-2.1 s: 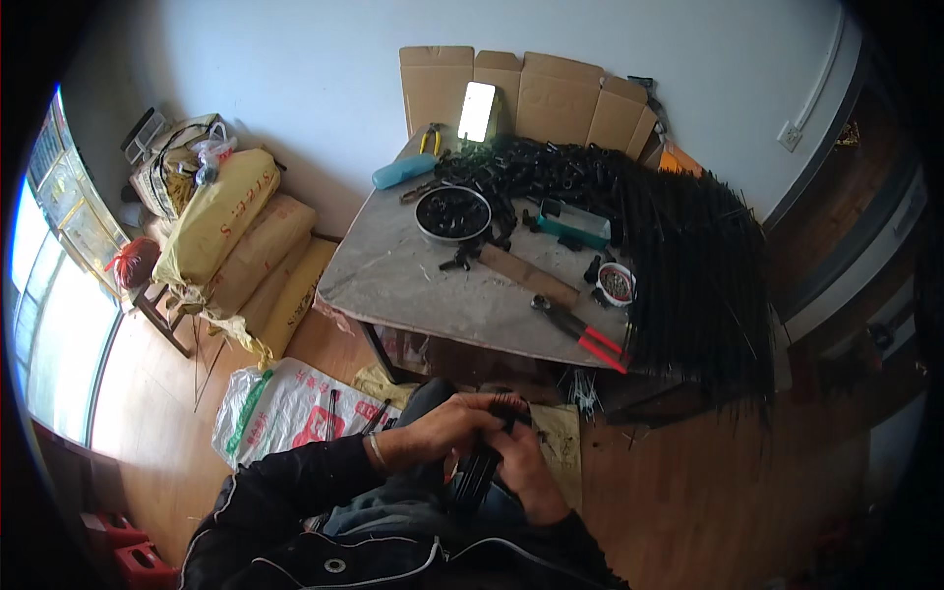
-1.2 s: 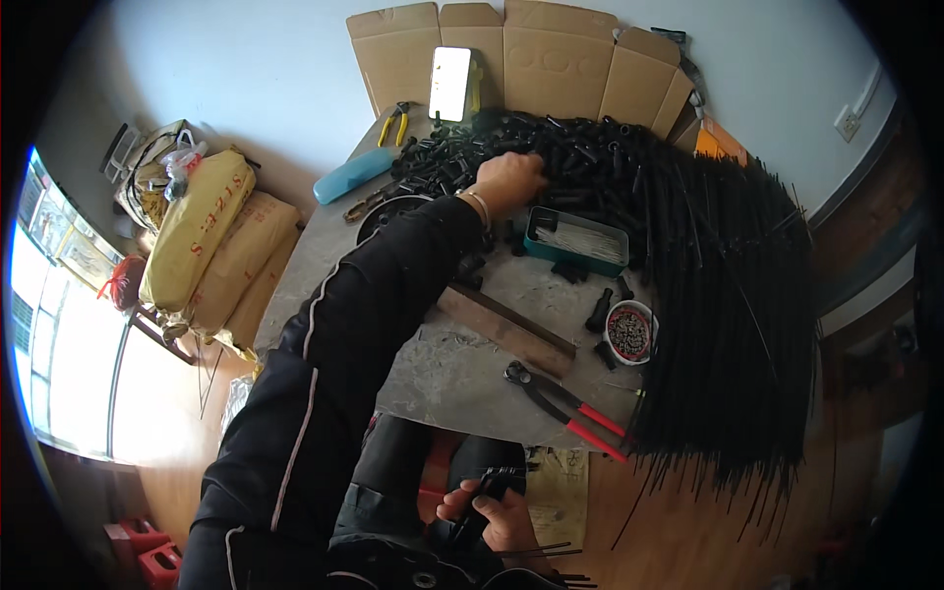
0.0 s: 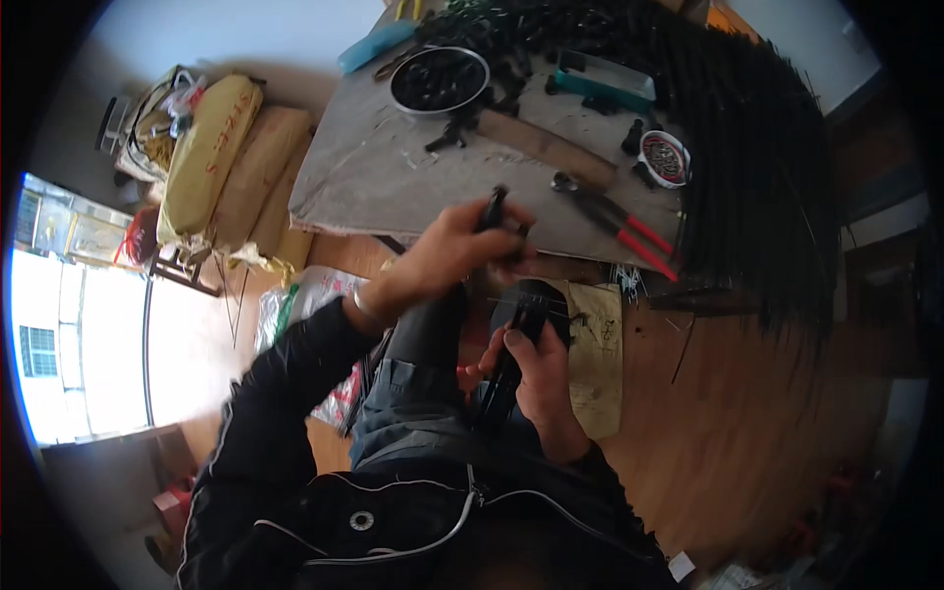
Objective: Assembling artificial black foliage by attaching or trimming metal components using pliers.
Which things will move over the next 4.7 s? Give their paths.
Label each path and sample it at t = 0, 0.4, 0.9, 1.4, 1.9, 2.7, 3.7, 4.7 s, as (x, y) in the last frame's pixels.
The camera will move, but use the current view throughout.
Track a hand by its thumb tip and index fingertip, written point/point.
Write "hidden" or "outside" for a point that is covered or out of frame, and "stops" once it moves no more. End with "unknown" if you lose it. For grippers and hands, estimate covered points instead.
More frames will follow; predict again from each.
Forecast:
bundle of black metal ribs: (506, 369) (462, 399) (457, 402) (461, 408) (458, 406) (459, 403) (458, 403) (452, 399)
black plastic tubular hub: (493, 211) (416, 282) (430, 268) (435, 281) (433, 273) (433, 274) (436, 276) (422, 269)
left hand: (519, 233)/(529, 222) (445, 284)/(453, 268) (459, 274)/(468, 262) (461, 291)/(471, 279) (462, 287)/(467, 278) (465, 290)/(470, 278) (469, 294)/(473, 284) (456, 288)/(466, 282)
right hand: (513, 330)/(503, 325) (475, 345)/(466, 334) (464, 357)/(458, 358) (467, 356)/(457, 353) (465, 356)/(460, 348) (466, 354)/(458, 349) (464, 353)/(457, 350) (456, 347)/(458, 340)

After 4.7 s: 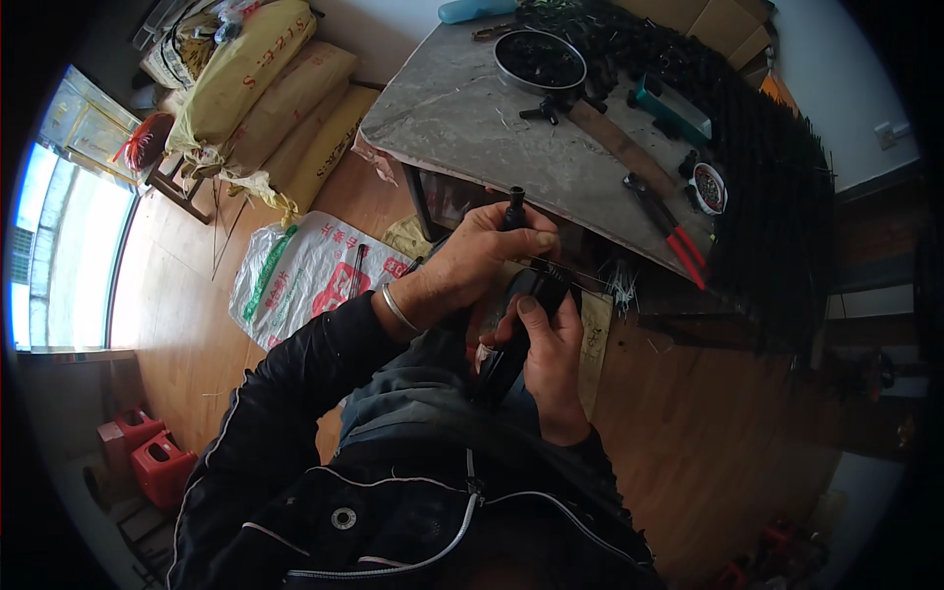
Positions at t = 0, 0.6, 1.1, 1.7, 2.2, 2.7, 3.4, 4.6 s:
black plastic tubular hub: (515, 212) (495, 249) (493, 248) (489, 251) (495, 265) (496, 266) (491, 262) (578, 230)
left hand: (547, 238)/(553, 235) (535, 276)/(537, 255) (533, 271)/(536, 255) (527, 267)/(534, 259) (530, 283)/(538, 266) (533, 279)/(536, 272) (527, 258)/(536, 260) (580, 237)/(594, 232)
right hand: (527, 296)/(526, 291) (528, 298)/(522, 289) (525, 298)/(521, 290) (516, 299)/(503, 303) (516, 312)/(499, 314) (512, 316)/(499, 313) (530, 305)/(539, 277) (543, 292)/(543, 283)

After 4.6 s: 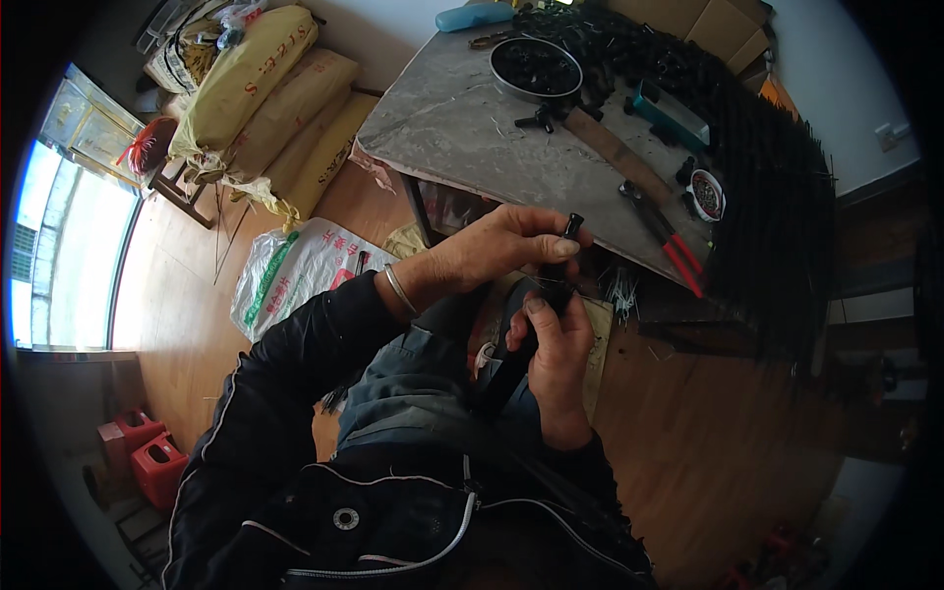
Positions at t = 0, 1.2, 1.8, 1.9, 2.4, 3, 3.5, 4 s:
bundle of black metal ribs: (515, 361) (518, 356) (527, 363) (529, 361) (517, 352) (504, 291) stops
black plastic tubular hub: (569, 239) (546, 255) (554, 263) (557, 261) (573, 246) (558, 227) (548, 233) (550, 241)
left hand: (571, 246)/(586, 241) (533, 299)/(541, 268) (539, 302)/(551, 283) (539, 297)/(552, 276) (548, 405)/(572, 326) (542, 265)/(543, 240) (538, 272)/(539, 241) (549, 281)/(550, 258)
right hand: (534, 301)/(534, 292) (521, 311)/(522, 302) (538, 318)/(519, 292) (543, 312)/(525, 287) (549, 285)/(547, 271) (534, 279)/(542, 267) (528, 278)/(520, 289) (524, 288)/(521, 298)

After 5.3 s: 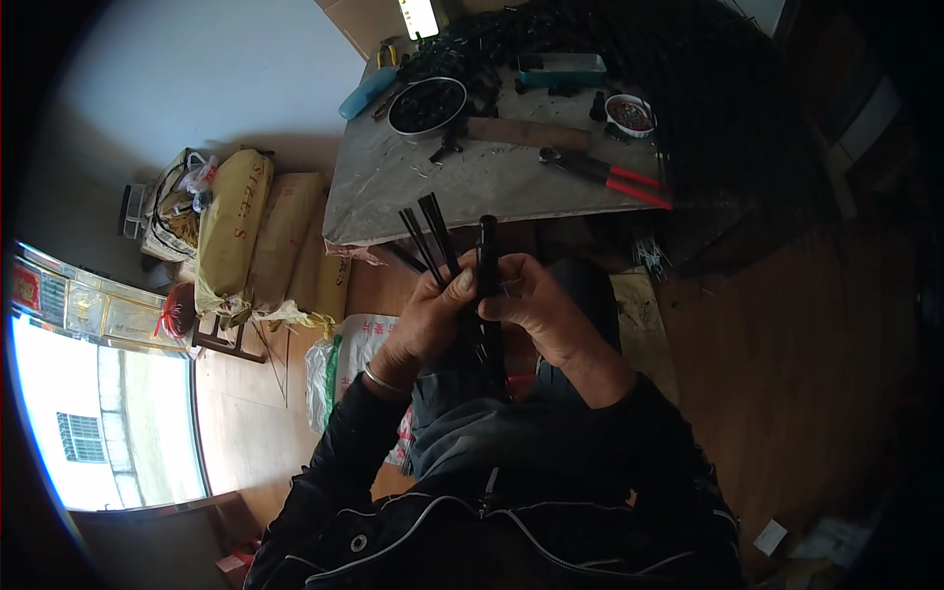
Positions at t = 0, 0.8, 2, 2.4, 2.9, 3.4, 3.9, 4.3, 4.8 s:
bundle of black metal ribs: (465, 302) (471, 294) (484, 290) (470, 289) (475, 293) (474, 297) (479, 302) stops
black plastic tubular hub: (487, 254) (472, 227) (490, 232) (474, 220) (480, 224) (487, 231) (497, 244) (491, 244) (498, 249)
red-handled pliers: (603, 174) (603, 174) (595, 173) (598, 215) (567, 288) (568, 330) (563, 358) (559, 346) (569, 367)
left hand: (477, 279)/(506, 273) (476, 251)/(491, 251) (486, 255)/(509, 264) (475, 244)/(494, 263) (481, 247)/(496, 268) (476, 258)/(506, 276) (479, 271)/(510, 281) (478, 270)/(502, 286) (480, 277)/(512, 290)
right hand: (477, 304)/(489, 267) (518, 268)/(519, 268) (601, 188)/(615, 178) (593, 247)/(604, 238) (583, 296)/(585, 279) (577, 341)/(576, 340) (594, 365)/(581, 375) (571, 377)/(559, 371) (568, 374)/(552, 397)

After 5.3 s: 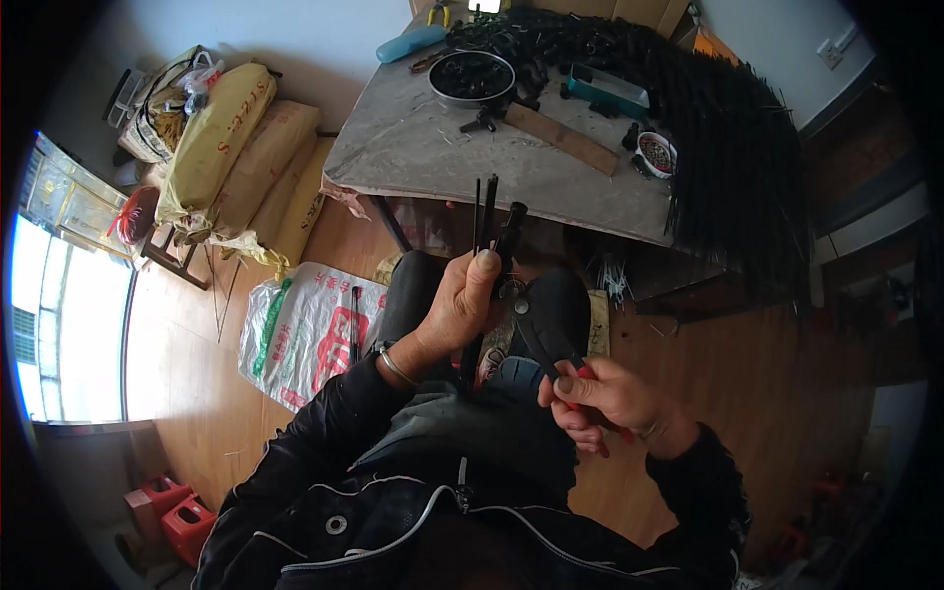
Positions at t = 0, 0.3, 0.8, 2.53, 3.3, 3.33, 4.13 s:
black plastic tubular hub: (509, 235) (509, 234) (516, 234) (527, 231) (505, 214) stops
red-handled pliers: (558, 366) (569, 360) (571, 358) (574, 352) (583, 286) (583, 286) (562, 333)
left hand: (487, 253)/(508, 280) (490, 252)/(513, 281) (499, 251)/(518, 280) (507, 243)/(524, 280) (503, 235)/(505, 266) (505, 236)/(505, 266) (516, 236)/(523, 251)
right hand: (555, 377)/(548, 405) (566, 379)/(559, 392) (566, 378)/(548, 373) (554, 362)/(555, 387) (601, 308)/(604, 287) (602, 307)/(604, 284) (556, 377)/(544, 361)

